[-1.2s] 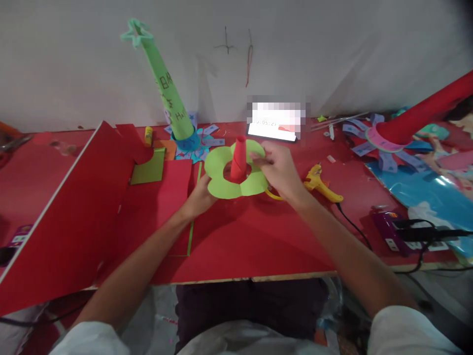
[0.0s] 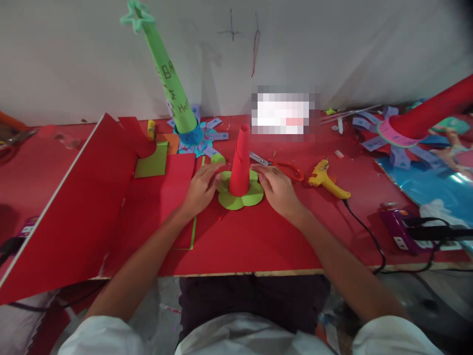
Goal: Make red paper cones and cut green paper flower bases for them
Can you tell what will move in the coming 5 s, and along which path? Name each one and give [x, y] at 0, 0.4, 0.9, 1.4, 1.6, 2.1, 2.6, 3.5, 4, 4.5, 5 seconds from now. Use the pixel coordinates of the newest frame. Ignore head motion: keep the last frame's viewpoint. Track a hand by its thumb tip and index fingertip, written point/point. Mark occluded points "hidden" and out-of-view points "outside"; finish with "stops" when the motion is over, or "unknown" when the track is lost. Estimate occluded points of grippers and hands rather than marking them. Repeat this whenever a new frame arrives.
red paper cone: [241, 164] [240, 165] [274, 151] [265, 158] [263, 160] [257, 162] [265, 170] [268, 169] [257, 178] [251, 180] [224, 131]
green paper flower base: [240, 189] [238, 192] [255, 178] [254, 185] [252, 188] [249, 197] [259, 217] [212, 169] stops
left hand: [222, 177]/[227, 167] [219, 176]/[228, 167] [232, 199]/[236, 186] [196, 171]/[202, 160] [178, 162]/[182, 151] [222, 185]/[226, 173] [235, 212]/[236, 214] [187, 158]/[184, 157] [173, 164]/[175, 164] [223, 175]/[228, 168] [223, 78]/[230, 110]
right hand: [259, 177]/[247, 167] [237, 183]/[241, 163] [272, 159]/[273, 155] [268, 162]/[270, 158] [266, 164]/[266, 159] [260, 169]/[258, 160] [271, 165]/[271, 156] [275, 162]/[270, 158] [262, 172]/[255, 162] [255, 179]/[252, 165] [275, 169]/[273, 173]

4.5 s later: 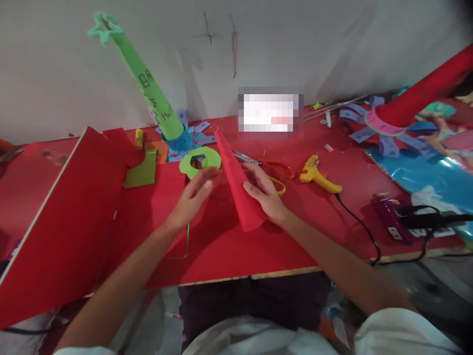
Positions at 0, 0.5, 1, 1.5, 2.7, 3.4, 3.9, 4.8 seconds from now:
red paper cone: [239, 183] [208, 136] [206, 145] [189, 136] [172, 125] [226, 139] [238, 130] [157, 66]
scissors with yellow and red handles: [262, 169] [258, 168] [257, 169] [257, 167] [245, 201] [257, 198] [260, 195] [238, 205]
left hand: [210, 180]/[217, 172] [198, 84]/[211, 115] [182, 88]/[217, 122] [157, 74]/[193, 108] [119, 59]/[156, 90] [232, 107]/[227, 116] [258, 137]/[248, 143] [173, 68]/[155, 53]
right hand: [242, 183]/[239, 169] [265, 170]/[263, 173] [272, 180]/[271, 170] [271, 177]/[271, 166] [232, 216]/[250, 208] [239, 202]/[247, 204] [244, 195]/[250, 199] [239, 224]/[238, 220]

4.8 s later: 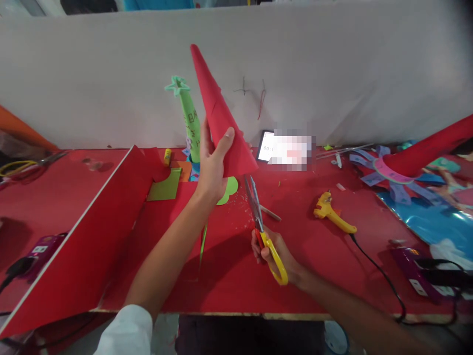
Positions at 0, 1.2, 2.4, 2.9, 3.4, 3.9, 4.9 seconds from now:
red paper cone: [220, 116] [232, 115] [205, 115] [217, 115] [222, 116] [226, 124] [218, 117]
left hand: [235, 121]/[218, 107] [243, 129]/[233, 114] [212, 110]/[218, 106] [239, 121]/[232, 110] [243, 124]/[234, 117] [237, 123]/[237, 124] [243, 125]/[231, 117]
right hand: [264, 251]/[256, 246] [253, 240]/[261, 242] [253, 251]/[258, 247] [261, 249]/[259, 248] [258, 245]/[258, 246] [251, 242]/[258, 246] [261, 249]/[256, 246]

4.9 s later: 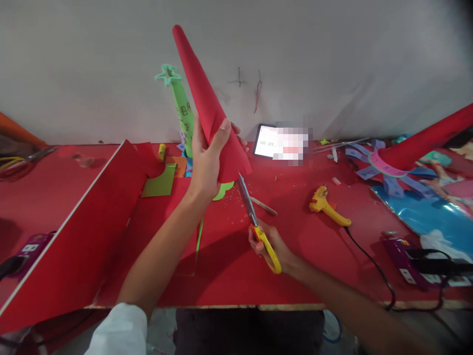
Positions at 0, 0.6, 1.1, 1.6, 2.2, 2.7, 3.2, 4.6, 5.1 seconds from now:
red paper cone: [209, 108] [211, 109] [212, 107] [204, 115] [200, 113] [204, 108] [207, 108] hidden hidden
left hand: [235, 117]/[223, 109] [239, 118]/[224, 104] [234, 118]/[225, 121] [224, 112]/[215, 120] [218, 109]/[211, 117] [226, 116]/[212, 112] [231, 116]/[218, 115] unknown

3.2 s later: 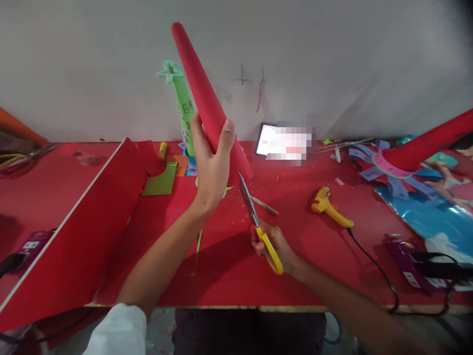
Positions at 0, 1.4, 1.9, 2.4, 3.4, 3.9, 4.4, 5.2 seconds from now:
red paper cone: [209, 105] hidden hidden [210, 100] [208, 99] [219, 97] stops
right hand: [255, 244]/[254, 242] [260, 247]/[257, 241] [258, 245]/[257, 242] [247, 241]/[257, 241] [266, 249]/[254, 243] [264, 245]/[254, 239] [260, 246]/[255, 241] [260, 249]/[253, 239]

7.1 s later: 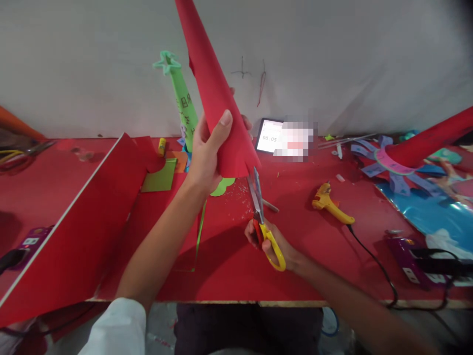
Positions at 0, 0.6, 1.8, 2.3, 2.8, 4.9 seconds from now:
red paper cone: [217, 91] [203, 89] [217, 93] [215, 94] [207, 91] [203, 95]
left hand: [236, 106]/[237, 99] [226, 100]/[220, 107] [232, 101]/[231, 112] [241, 106]/[236, 91] [238, 106]/[224, 112] [237, 103]/[220, 104]
right hand: [263, 245]/[252, 236] [260, 243]/[256, 238] [252, 236]/[257, 239] [264, 250]/[252, 241] [259, 243]/[255, 237] [258, 249]/[256, 240]

